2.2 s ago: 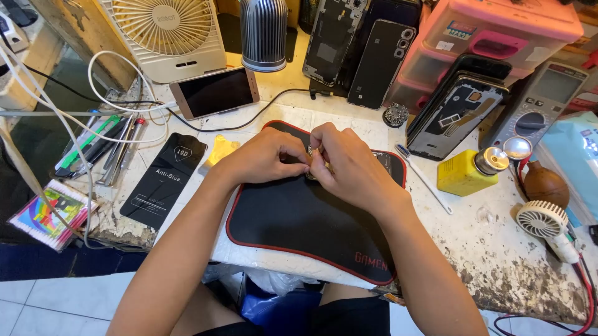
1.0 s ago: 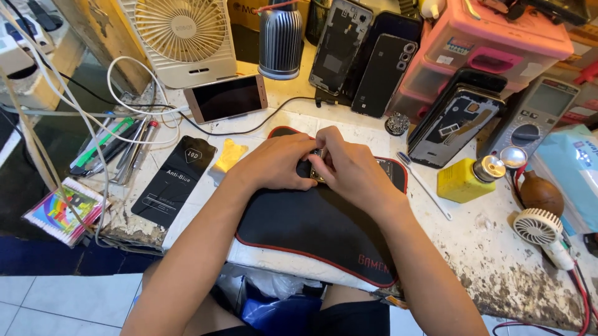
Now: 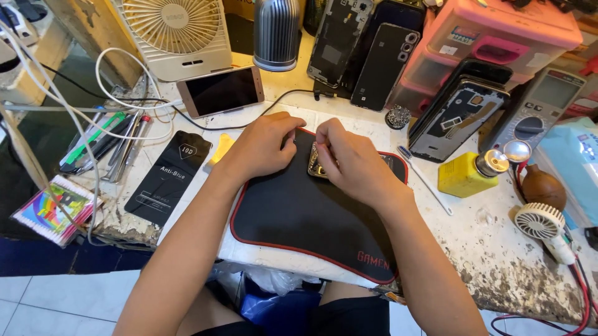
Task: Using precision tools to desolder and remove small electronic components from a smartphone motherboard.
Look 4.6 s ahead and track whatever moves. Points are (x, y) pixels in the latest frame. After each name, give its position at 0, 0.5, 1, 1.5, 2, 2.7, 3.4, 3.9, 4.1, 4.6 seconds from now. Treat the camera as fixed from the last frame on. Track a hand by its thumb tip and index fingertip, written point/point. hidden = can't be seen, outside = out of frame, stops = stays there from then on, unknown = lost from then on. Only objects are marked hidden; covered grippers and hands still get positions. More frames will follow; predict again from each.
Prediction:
left hand: (289, 141)/(304, 125) (292, 144)/(310, 126) (293, 142)/(307, 125) (300, 145)/(313, 134) (300, 147)/(311, 144) (308, 151)/(312, 151) (302, 143)/(304, 147) (304, 146)/(305, 149) (308, 149)/(308, 151) (318, 183)/(330, 134)
right hand: (320, 149)/(322, 144) (316, 148)/(319, 141) (329, 146)/(312, 128) (322, 145)/(315, 129) (327, 152)/(319, 138) (350, 143)/(348, 137) (347, 150)/(348, 149) (343, 151)/(344, 150) (345, 154)/(347, 155) (337, 159)/(345, 153)

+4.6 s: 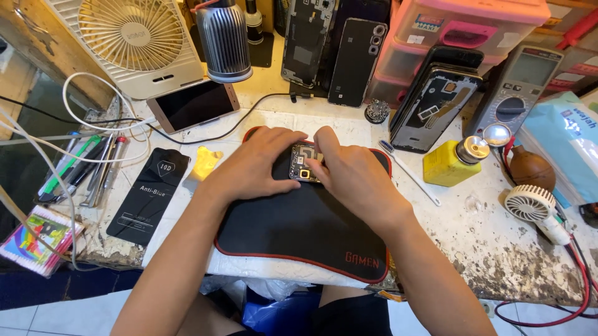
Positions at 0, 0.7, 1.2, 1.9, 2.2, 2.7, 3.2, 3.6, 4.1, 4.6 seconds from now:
left hand: (297, 188)/(305, 136) (298, 187)/(305, 146) (298, 185)/(294, 159) (297, 186)/(297, 152) (299, 186)/(298, 151) (308, 181)/(307, 146) (304, 168)/(303, 144) (291, 149)/(291, 133) (283, 141)/(286, 143) (286, 143)/(287, 149)
right hand: (314, 161)/(320, 155) (326, 172)/(323, 156) (324, 165)/(326, 147) (310, 168)/(313, 157) (317, 164)/(310, 138) (313, 159)/(308, 126) (320, 157)/(303, 135) (313, 164)/(306, 142) (326, 156)/(314, 137) (320, 155)/(317, 147)

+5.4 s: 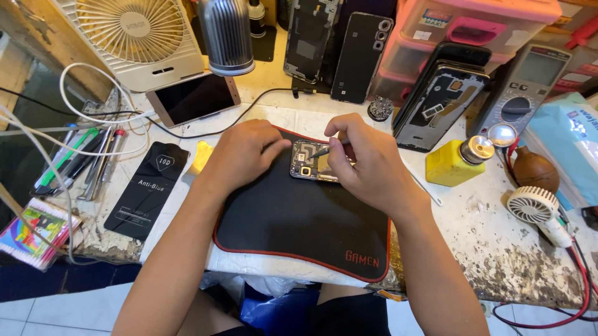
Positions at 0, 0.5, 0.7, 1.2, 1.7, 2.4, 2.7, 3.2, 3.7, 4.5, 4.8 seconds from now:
silver precision screwdriver: (333, 148) (327, 162) hidden hidden hidden (320, 147) (316, 150) (317, 151) (318, 151) hidden hidden
left hand: (288, 140)/(280, 148) (277, 136)/(255, 158) (278, 135)/(257, 157) (283, 134)/(267, 155) (279, 138)/(273, 149) (274, 142)/(272, 144) (275, 143)/(275, 140) stops
right hand: (335, 140)/(330, 136) (314, 147)/(310, 142) (309, 151)/(300, 148) (310, 151)/(299, 145) (312, 148)/(302, 141) (317, 135)/(310, 134) (313, 139)/(306, 139) (314, 141)/(307, 139) (314, 141)/(305, 138) stops

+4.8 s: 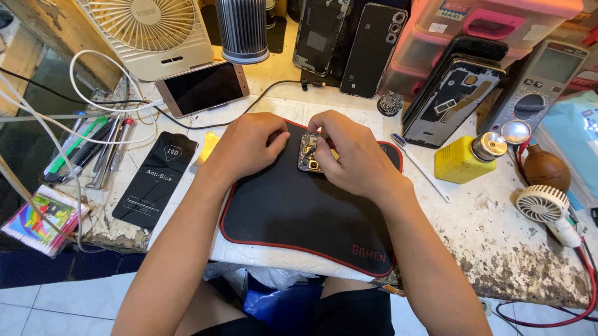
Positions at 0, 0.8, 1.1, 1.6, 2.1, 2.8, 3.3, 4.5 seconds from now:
silver precision screwdriver: hidden (341, 124) (331, 140) (340, 147) (340, 148) (328, 131) (341, 140) (339, 136)
left hand: (286, 134)/(286, 138) (291, 142)/(296, 149) (290, 142)/(293, 148) (293, 152)/(293, 155) (292, 147)/(292, 153) (294, 130)/(295, 129) (286, 139)/(274, 149) (274, 130)/(280, 127)
right hand: (324, 139)/(312, 129) (356, 120)/(342, 118) (339, 138)/(325, 138) (337, 149)/(334, 147) (336, 152)/(332, 149) (331, 135)/(325, 129) (343, 143)/(337, 138) (341, 139)/(337, 133)

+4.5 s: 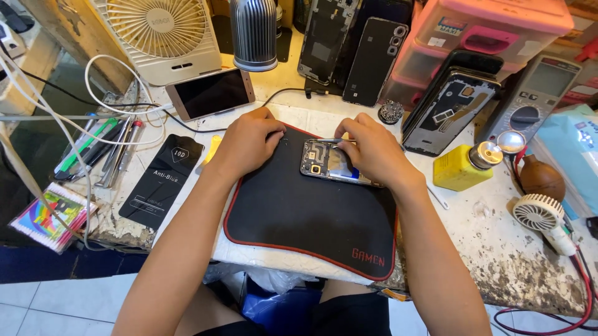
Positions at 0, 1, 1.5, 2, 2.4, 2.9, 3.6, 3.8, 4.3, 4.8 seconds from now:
opened smartphone with exposed motherboard: (342, 163) (342, 163) (342, 163) (343, 165) (341, 165) (341, 166) (339, 170) (341, 176) (339, 184) (343, 186)
silver precision screwdriver: (342, 141) (338, 120) (355, 132) stops
left hand: (278, 135)/(284, 132) (291, 120)/(295, 125) (280, 134)/(284, 133) (296, 133)/(299, 130) (314, 155)/(318, 141) (315, 156)/(318, 142) (314, 159)/(315, 148) (316, 156)/(319, 152) (174, 70)/(185, 77) (284, 146)/(300, 137)
right hand: (343, 145)/(340, 139) (345, 125)/(340, 121) (351, 139)/(349, 131) (342, 190)/(345, 142) (343, 190)/(346, 150) (344, 189)/(349, 156) (334, 195)/(337, 150) (335, 204)/(337, 155) (341, 213)/(338, 163) (340, 214)/(334, 164)

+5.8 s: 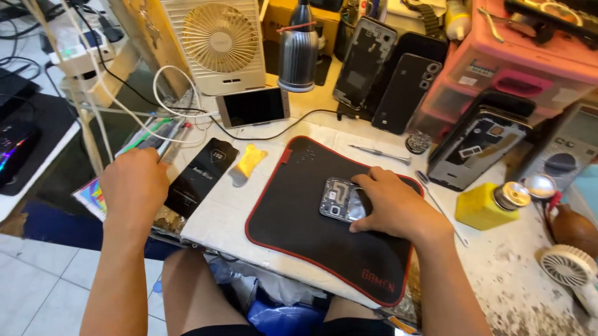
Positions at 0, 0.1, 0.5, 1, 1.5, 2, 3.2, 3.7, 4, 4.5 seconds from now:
metal tweezers: hidden hidden (191, 180) (255, 223) (294, 174) (295, 173) (299, 188) (304, 199) (306, 174) (302, 153)
left hand: (162, 165)/(152, 179) (157, 173)/(152, 179) (182, 210)/(187, 191) (277, 222)/(269, 235) (318, 186)/(321, 184) (322, 172)/(326, 167) (321, 183)/(324, 177) (322, 183)/(328, 177) (330, 174)/(327, 174) (326, 169)/(322, 170)
right hand: (351, 231)/(353, 179) (355, 233)/(356, 183) (355, 232)/(359, 185) (348, 234)/(353, 187) (347, 228)/(359, 182) (350, 226)/(356, 187) (348, 224)/(354, 194) (348, 224)/(354, 193) (348, 223)/(350, 190) (348, 224)/(347, 187)

